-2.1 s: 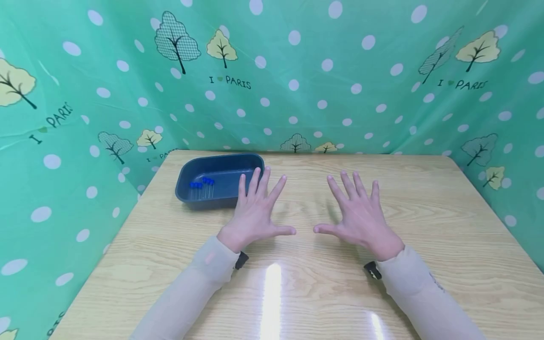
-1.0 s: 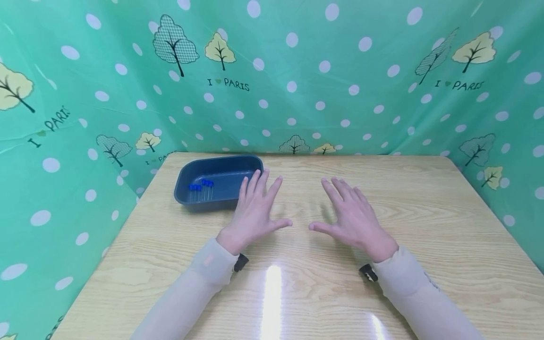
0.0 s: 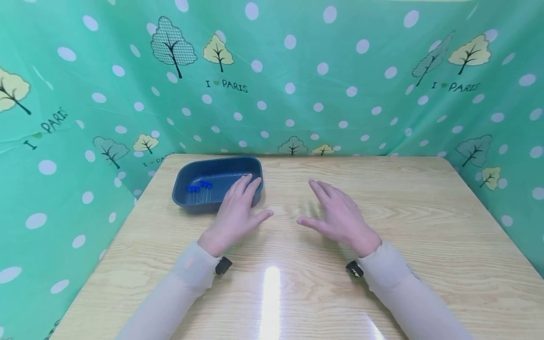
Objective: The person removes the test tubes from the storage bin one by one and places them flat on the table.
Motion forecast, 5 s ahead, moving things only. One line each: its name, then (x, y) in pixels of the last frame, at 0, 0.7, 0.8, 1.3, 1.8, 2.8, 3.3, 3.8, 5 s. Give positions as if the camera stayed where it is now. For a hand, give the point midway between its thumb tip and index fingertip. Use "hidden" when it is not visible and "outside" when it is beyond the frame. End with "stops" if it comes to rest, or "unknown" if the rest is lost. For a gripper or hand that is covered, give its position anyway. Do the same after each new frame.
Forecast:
left hand: (263, 196) (250, 195) (249, 195) (240, 196) (233, 195) (212, 190) (202, 187) (190, 186) (175, 186)
right hand: (302, 201) (293, 199) (292, 199) (287, 198) (284, 198) (275, 195) (271, 192) (266, 189) (257, 178)

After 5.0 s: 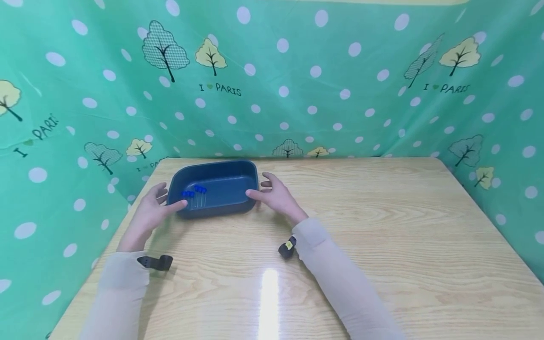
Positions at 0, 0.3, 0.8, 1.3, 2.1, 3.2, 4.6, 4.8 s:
left hand: (169, 191) (170, 194) (170, 196) (170, 196) (173, 196) (177, 196) stops

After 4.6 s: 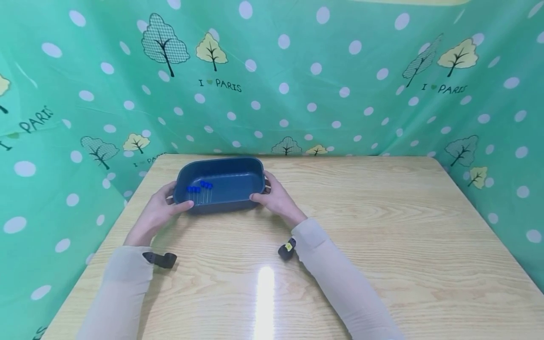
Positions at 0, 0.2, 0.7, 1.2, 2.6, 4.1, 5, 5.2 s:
dark blue storage bin: (219, 184) (219, 184) (220, 184) (222, 185) (227, 185) (230, 185) (236, 184) (237, 184)
left hand: (177, 192) (178, 191) (179, 191) (181, 192) (186, 192) (189, 191) (195, 190) (196, 190)
right hand: (252, 183) (253, 183) (254, 183) (256, 183) (261, 184) (264, 184) (270, 184) (271, 183)

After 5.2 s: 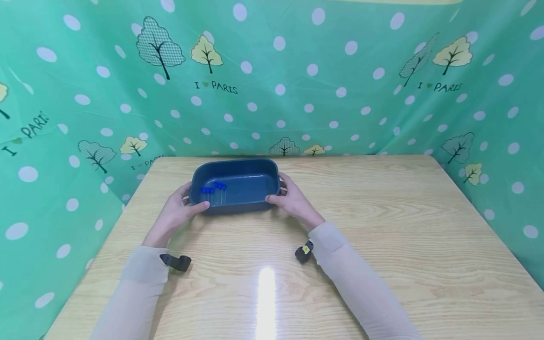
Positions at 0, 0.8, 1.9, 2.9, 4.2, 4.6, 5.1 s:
dark blue storage bin: (235, 185) (238, 185) (243, 184) (247, 185) (253, 184) stops
left hand: (194, 192) (198, 191) (204, 190) (208, 190) (213, 189) stops
right hand: (268, 184) (272, 184) (277, 184) (282, 185) (286, 184) stops

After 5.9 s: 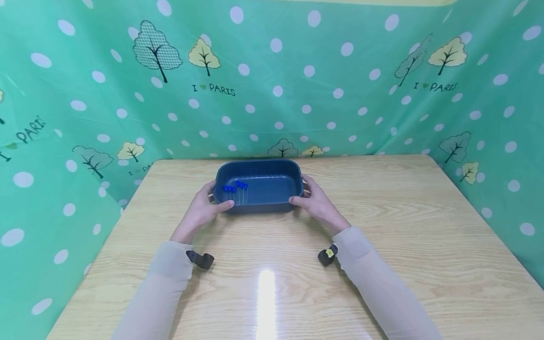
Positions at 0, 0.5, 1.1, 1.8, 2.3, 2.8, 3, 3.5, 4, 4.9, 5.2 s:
dark blue storage bin: (258, 186) (259, 185) (261, 185) (266, 185) (268, 185) (270, 185) (273, 185) (276, 185) (277, 185) stops
right hand: (292, 186) (293, 186) (296, 186) (300, 187) (303, 186) (305, 186) (307, 187) (310, 187) (313, 187) stops

